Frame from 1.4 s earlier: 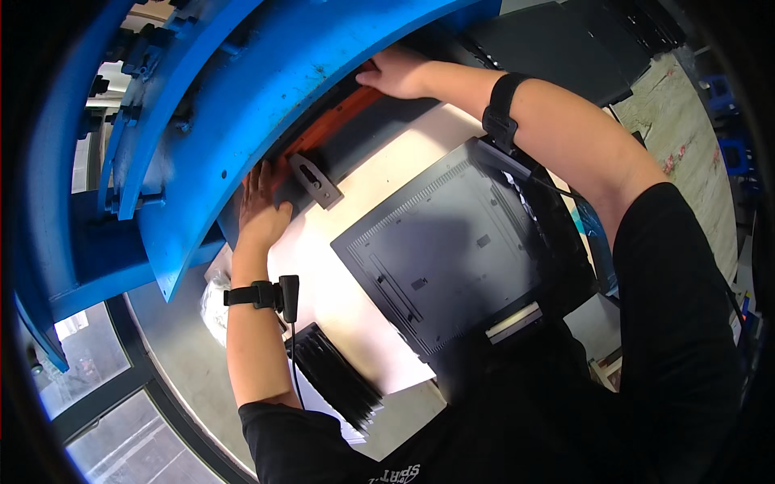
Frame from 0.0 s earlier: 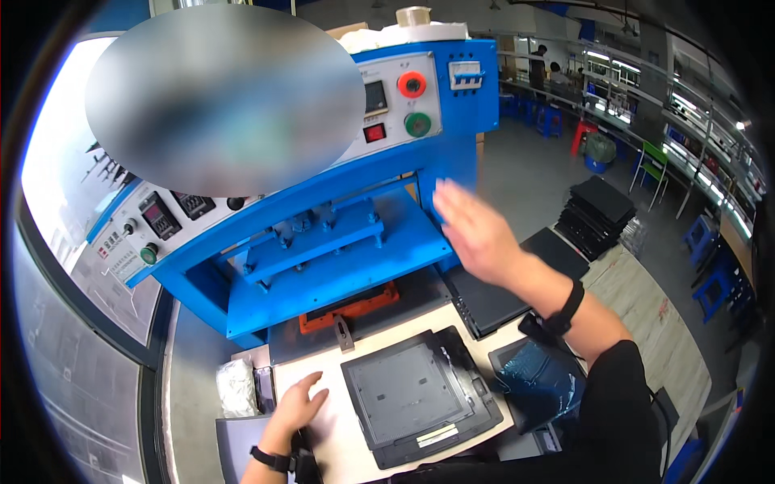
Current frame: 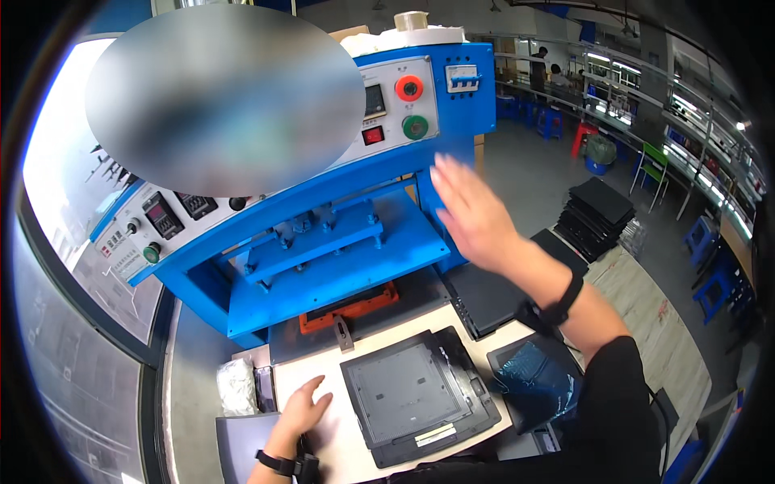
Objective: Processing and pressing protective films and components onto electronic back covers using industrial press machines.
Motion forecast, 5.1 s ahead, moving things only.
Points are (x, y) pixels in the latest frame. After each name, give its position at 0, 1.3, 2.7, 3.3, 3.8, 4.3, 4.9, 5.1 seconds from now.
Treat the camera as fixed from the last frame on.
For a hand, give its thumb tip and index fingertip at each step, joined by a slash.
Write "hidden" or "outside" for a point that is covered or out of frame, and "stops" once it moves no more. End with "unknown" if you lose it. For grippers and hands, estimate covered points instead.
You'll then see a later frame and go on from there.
dark grey laptop back cover: (406, 390) (421, 377) (441, 394) (377, 384) (430, 358) (426, 393) (387, 368) (399, 385)
left hand: (332, 397)/(321, 376) (328, 398)/(334, 400) (356, 427)/(323, 391) (380, 418)/(384, 409) (326, 416)/(240, 380) (363, 426)/(350, 410) (348, 407)/(292, 396) (339, 416)/(334, 392)
right hand: (444, 211)/(438, 178) (503, 391)/(502, 357) (524, 392)/(520, 373) (461, 429)/(466, 386) (523, 362)/(516, 348) (521, 378)/(512, 359) (484, 387)/(466, 372) (490, 391)/(481, 375)

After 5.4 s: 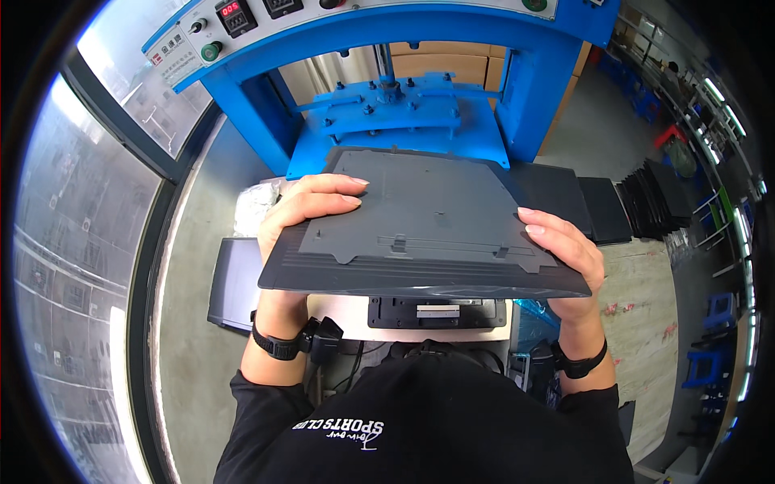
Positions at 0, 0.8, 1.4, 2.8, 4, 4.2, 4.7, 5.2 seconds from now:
dark grey laptop back cover: (424, 224) (421, 202) (445, 256) (645, 331) (612, 204) (607, 200) (612, 215) (612, 215)
wrinkled blue protective film: (534, 319) (534, 319) (534, 319) (534, 319) (534, 319) (534, 319) (534, 319) (574, 298)
left hand: (355, 233)/(354, 203) (353, 205)/(320, 163) (402, 268)/(433, 245) (643, 412)/(621, 376) (682, 328)/(674, 338) (681, 316)/(676, 326) (680, 331)/(670, 341) (566, 376)/(558, 373)
right hand: (529, 258)/(532, 227) (515, 245)/(513, 223) (530, 257)/(528, 244) (626, 362)/(625, 349) (616, 218)/(613, 214) (611, 212)/(603, 209) (591, 280)/(592, 278) (547, 312)/(550, 314)

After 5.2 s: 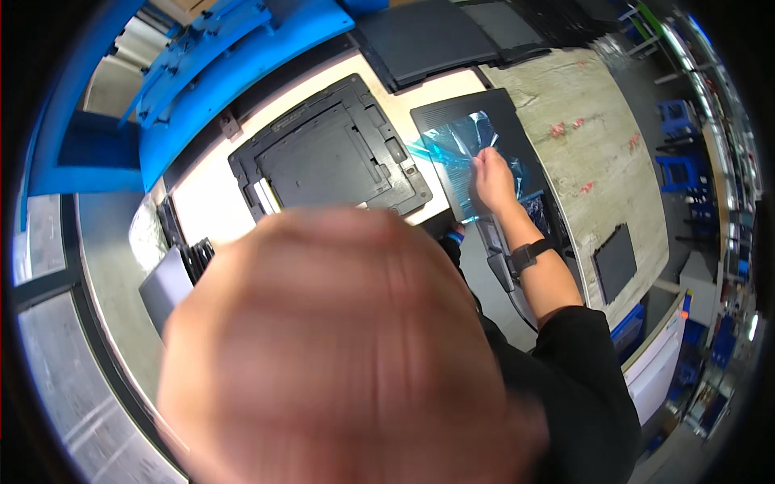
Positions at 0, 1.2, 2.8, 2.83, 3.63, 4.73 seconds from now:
blue adhesive film sheet: hidden hidden (406, 473) (406, 473) (409, 474) outside
left hand: (466, 406)/(464, 369) (354, 249)/(352, 238) (505, 355)/(496, 350) (508, 367)/(499, 361) (507, 450)/(503, 446) outside
right hand: (477, 160)/(481, 161) (494, 416)/(491, 418) (403, 459)/(410, 469) (402, 456)/(410, 465) outside/(398, 479) outside

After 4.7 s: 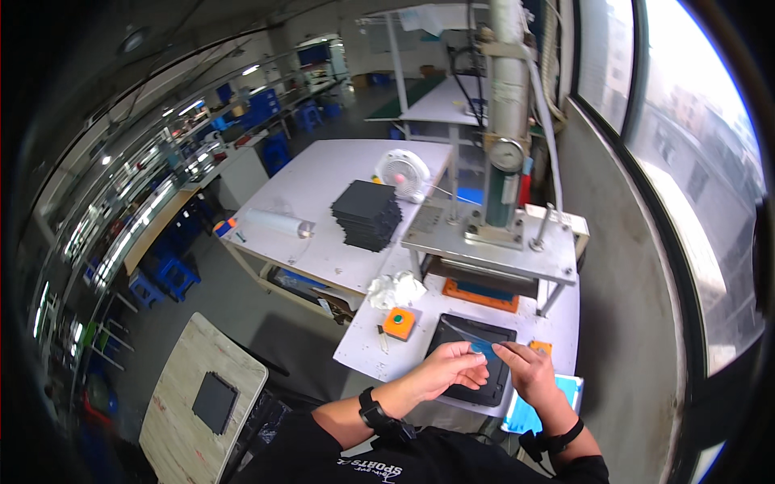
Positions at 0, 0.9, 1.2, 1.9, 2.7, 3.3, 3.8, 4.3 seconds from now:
blue adhesive film sheet: (475, 342) (410, 308) (428, 322) (461, 348) (464, 356) stops
clear film backing liner: (466, 336) (361, 294) (331, 296) hidden hidden hidden hidden hidden
left hand: (480, 355)/(482, 362) (343, 308)/(344, 318) (305, 303)/(309, 312) (382, 381)/(380, 381) (409, 389)/(411, 385) (407, 388)/(409, 384) (397, 387)/(396, 385) (425, 415)/(421, 417)
right hand: (511, 365)/(499, 348) (446, 301)/(448, 306) (471, 318)/(473, 324) (494, 361)/(494, 366) (494, 384)/(504, 390) (504, 345)/(510, 343) (502, 368)/(502, 368) (519, 428)/(520, 428)

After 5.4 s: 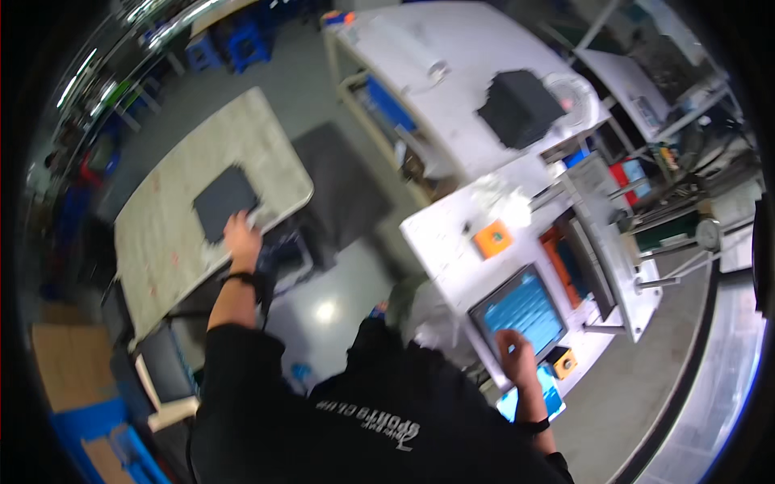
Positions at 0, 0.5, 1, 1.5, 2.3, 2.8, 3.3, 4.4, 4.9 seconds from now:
thin dark grey plate: (225, 202) (225, 202) (220, 208) (220, 211) (518, 249) (542, 340) (539, 342) (533, 327) (534, 328)
left hand: (253, 230)/(246, 216) (257, 221)/(243, 211) (255, 212)/(242, 206) (244, 210)/(236, 205) (438, 205)/(445, 201) (484, 299)/(492, 281) (486, 303)/(487, 299) (482, 298)/(482, 292) (483, 305)/(483, 297)
right hand: (498, 341)/(499, 337) (485, 343)/(487, 341) (488, 338)/(489, 334) (486, 339)/(489, 335) (520, 314)/(535, 298) (525, 362)/(525, 364) (521, 365)/(524, 364) (520, 345)/(541, 339) (502, 313)/(520, 298)

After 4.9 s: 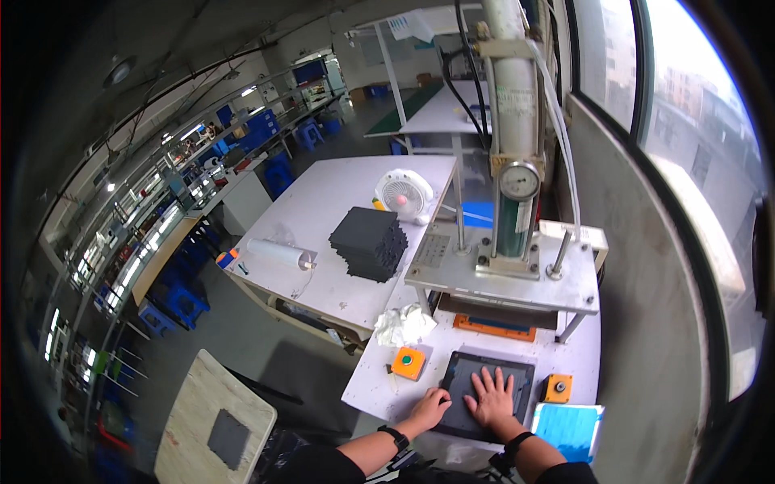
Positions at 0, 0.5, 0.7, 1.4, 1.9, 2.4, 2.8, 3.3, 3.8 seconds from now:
blue adhesive film sheet: hidden hidden hidden (473, 410) hidden hidden hidden (511, 345) hidden
thin dark grey plate: (487, 394) (488, 390) (487, 385) (473, 413) (569, 398) (612, 445) (613, 442) (515, 345) (485, 327)
thin plate covered in blue film: hidden (497, 325) (497, 325) (497, 325) (497, 325) (495, 325) (485, 329) (411, 371) (301, 413)
left hand: (450, 403)/(446, 398) (453, 392)/(450, 393) (466, 381)/(459, 380) (447, 402)/(454, 405) (458, 358)/(468, 363) (485, 320)/(486, 321) (476, 327)/(476, 328) (365, 377)/(367, 363) (261, 431)/(260, 424)
right hand: (467, 398)/(476, 375) (476, 433)/(483, 401) (481, 421)/(487, 396) (532, 434)/(531, 405) (602, 409)/(596, 418) (641, 455)/(635, 453) (636, 453)/(635, 445) (522, 363)/(514, 348) (494, 329)/(484, 314)

